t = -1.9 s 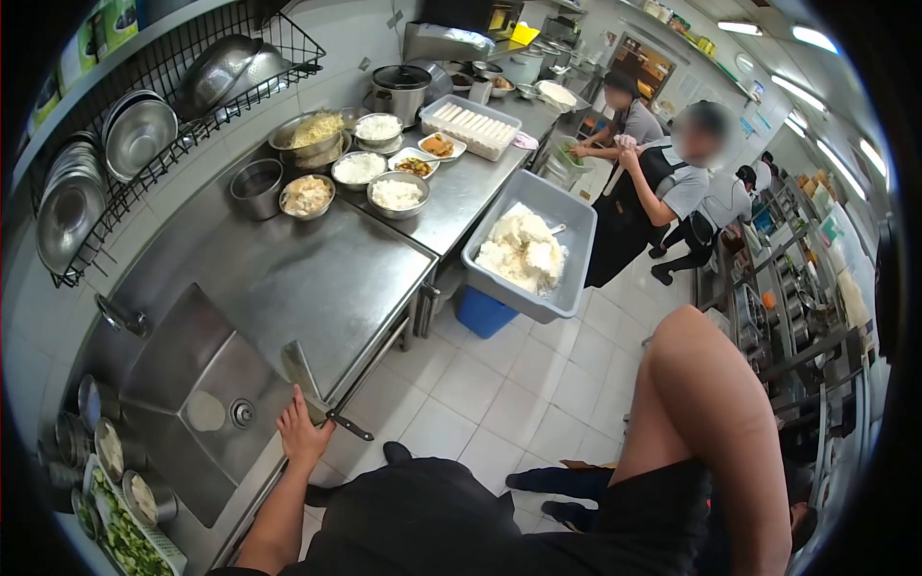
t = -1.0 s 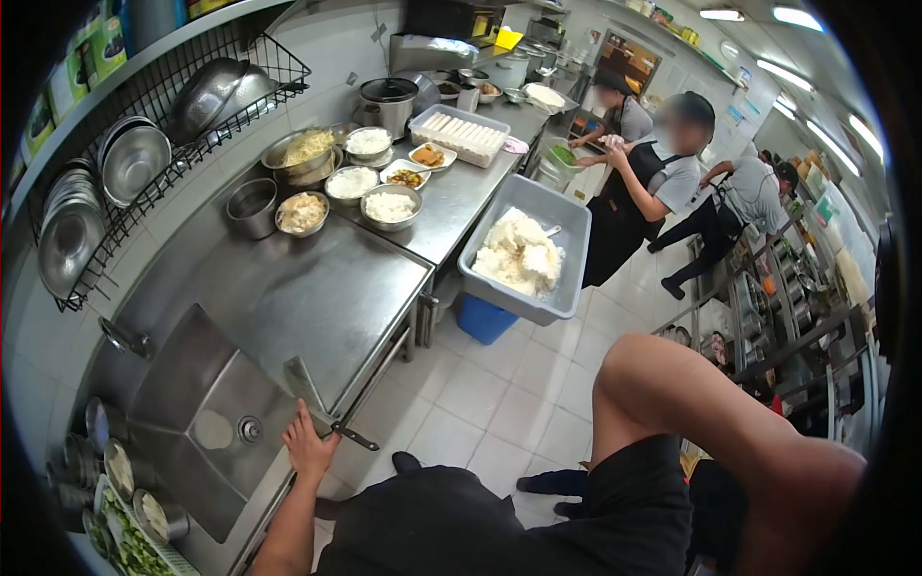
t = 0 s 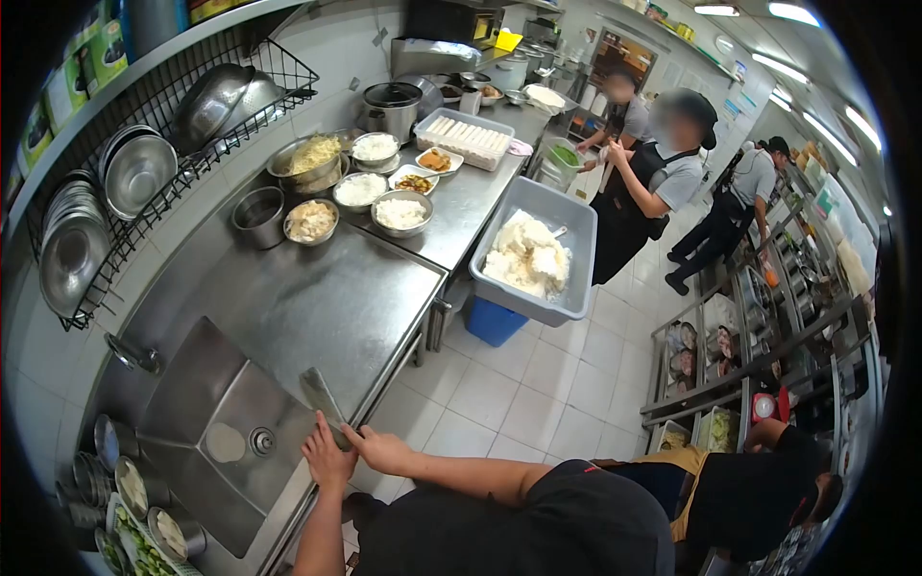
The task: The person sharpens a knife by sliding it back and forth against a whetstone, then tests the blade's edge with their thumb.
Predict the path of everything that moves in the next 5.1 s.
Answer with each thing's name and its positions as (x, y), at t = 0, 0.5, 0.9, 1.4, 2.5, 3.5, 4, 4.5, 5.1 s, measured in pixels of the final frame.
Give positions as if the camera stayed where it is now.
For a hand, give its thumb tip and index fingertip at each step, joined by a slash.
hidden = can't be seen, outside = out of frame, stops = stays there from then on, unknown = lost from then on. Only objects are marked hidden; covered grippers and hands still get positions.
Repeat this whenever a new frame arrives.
black-handled knife: (340, 422) (341, 435) (341, 429) (334, 410) (339, 433) (353, 435) (326, 392) (354, 439) (352, 434)
right hand: (364, 449)/(346, 421) (366, 456)/(350, 432) (365, 448)/(348, 427) (356, 445)/(342, 422) (362, 449)/(347, 428) (373, 455)/(359, 433) (342, 414)/(330, 394) (374, 455)/(355, 433) (372, 452)/(356, 430)

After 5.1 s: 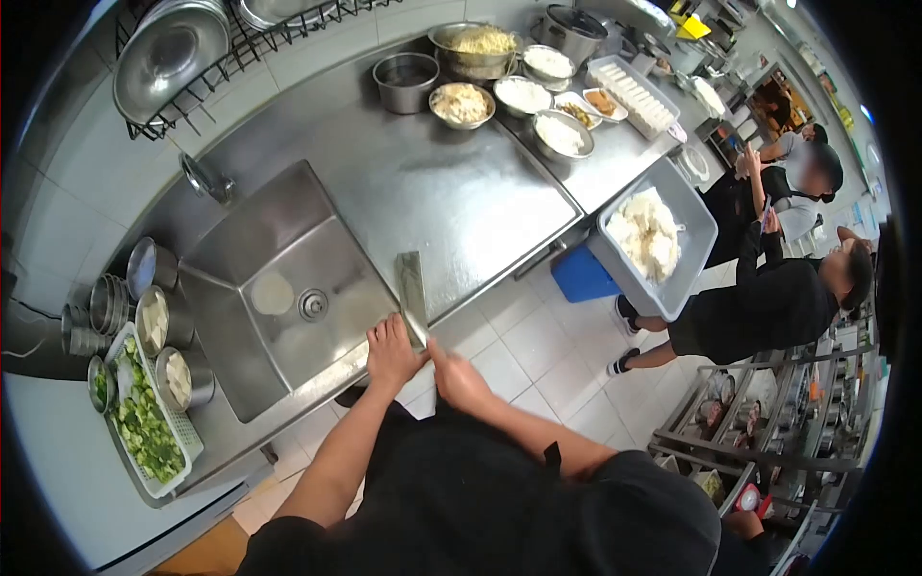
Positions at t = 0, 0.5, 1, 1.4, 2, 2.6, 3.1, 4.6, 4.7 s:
black-handled knife: (422, 334) (416, 290) (420, 346) (418, 327) (417, 332) (414, 295) (419, 330) (424, 326) (416, 282)
right hand: (439, 362)/(433, 333) (430, 327)/(426, 297) (436, 371)/(432, 341) (430, 354)/(426, 326) (430, 356)/(426, 326) (421, 329)/(419, 295) (433, 360)/(429, 331) (443, 354)/(436, 325) (430, 313)/(424, 283)

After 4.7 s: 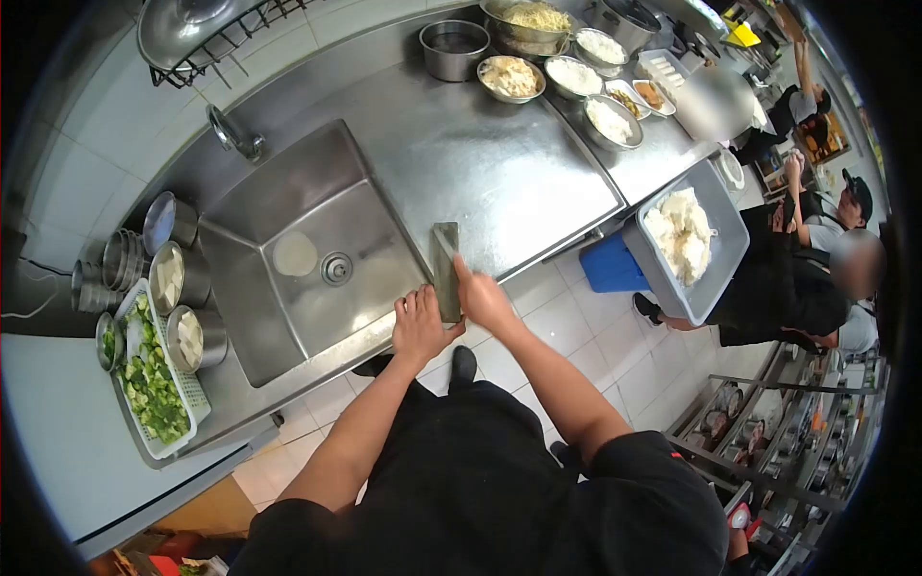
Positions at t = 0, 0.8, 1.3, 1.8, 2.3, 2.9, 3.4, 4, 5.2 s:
black-handled knife: (451, 255) (448, 255) (456, 313) (452, 264) (453, 289) (450, 252) (455, 301) (448, 245) (456, 289)
right hand: (462, 289)/(459, 257) (455, 288)/(455, 253) (471, 347)/(466, 312) (460, 300)/(460, 262) (465, 322)/(462, 287) (460, 291)/(460, 257) (469, 331)/(466, 295) (458, 280)/(457, 247) (468, 322)/(466, 287)

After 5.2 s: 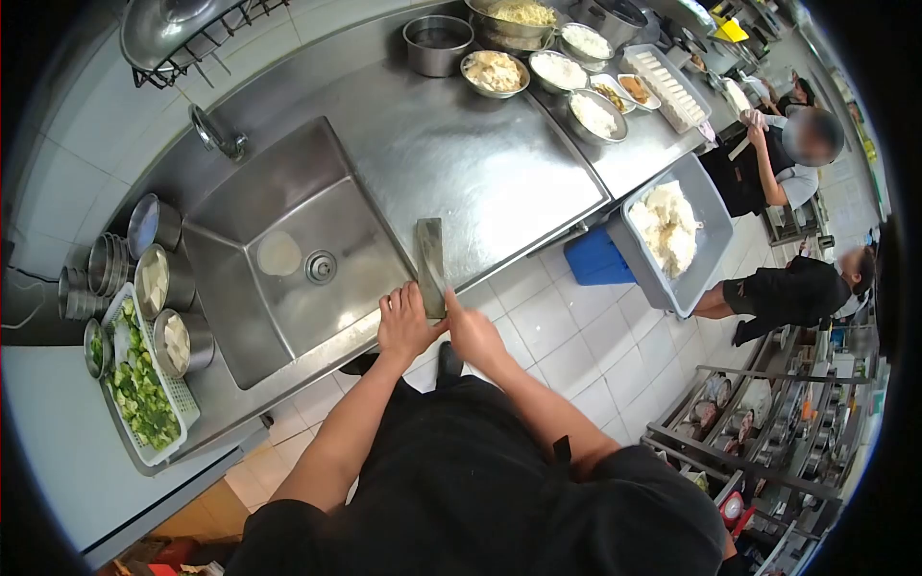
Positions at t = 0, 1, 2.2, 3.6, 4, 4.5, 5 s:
black-handled knife: (441, 285) (444, 311) (457, 255) (447, 270) (448, 294) stops
right hand: (453, 318)/(450, 283) (456, 331)/(451, 295) (464, 260)/(456, 256) (447, 282)/(451, 301) (447, 301)/(450, 314) (447, 290)/(449, 308) (445, 289)/(450, 311)

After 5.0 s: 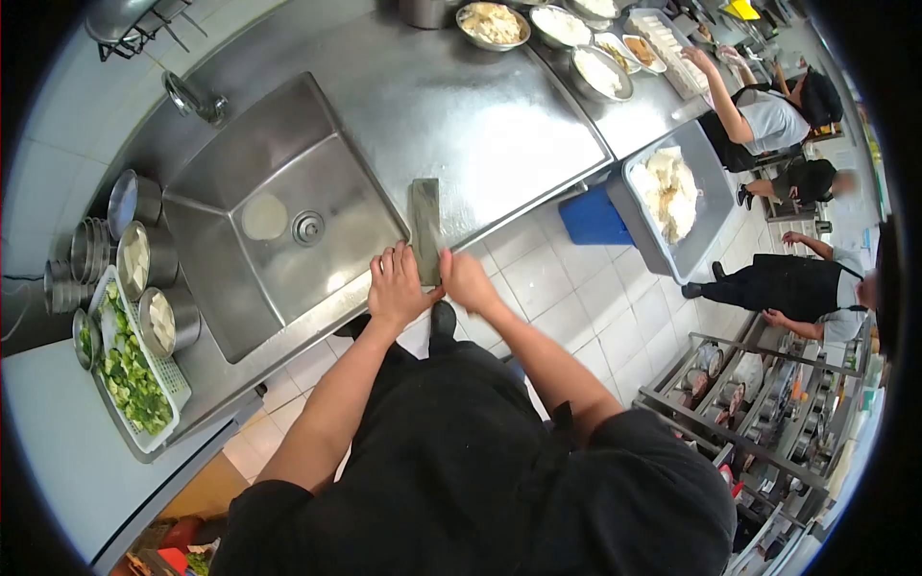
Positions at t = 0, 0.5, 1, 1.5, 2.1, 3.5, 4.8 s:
black-handled knife: (441, 246) (443, 287) (436, 228) (441, 279) (435, 233) (436, 234) (440, 283)
right hand: (439, 248)/(444, 271) (448, 285)/(450, 300) (438, 240)/(443, 264) (446, 282)/(447, 300) (438, 234)/(443, 266) (437, 235)/(443, 262) (446, 288)/(450, 305)

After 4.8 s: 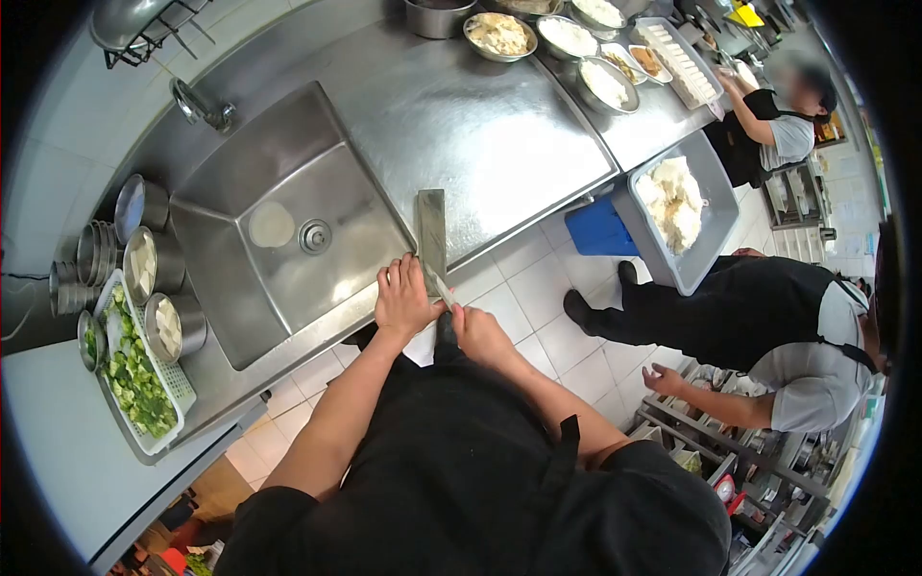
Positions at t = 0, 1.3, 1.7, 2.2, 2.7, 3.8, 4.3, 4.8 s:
black-handled knife: (447, 295) (459, 254) (450, 259) (455, 248) (455, 275) (443, 290) (450, 244) (443, 293)
right hand: (453, 300)/(456, 316) (461, 249)/(462, 268) (451, 258)/(450, 275) (455, 258)/(452, 280) (456, 280)/(457, 291) (446, 292)/(446, 306) (450, 252)/(450, 276) (448, 293)/(450, 306)

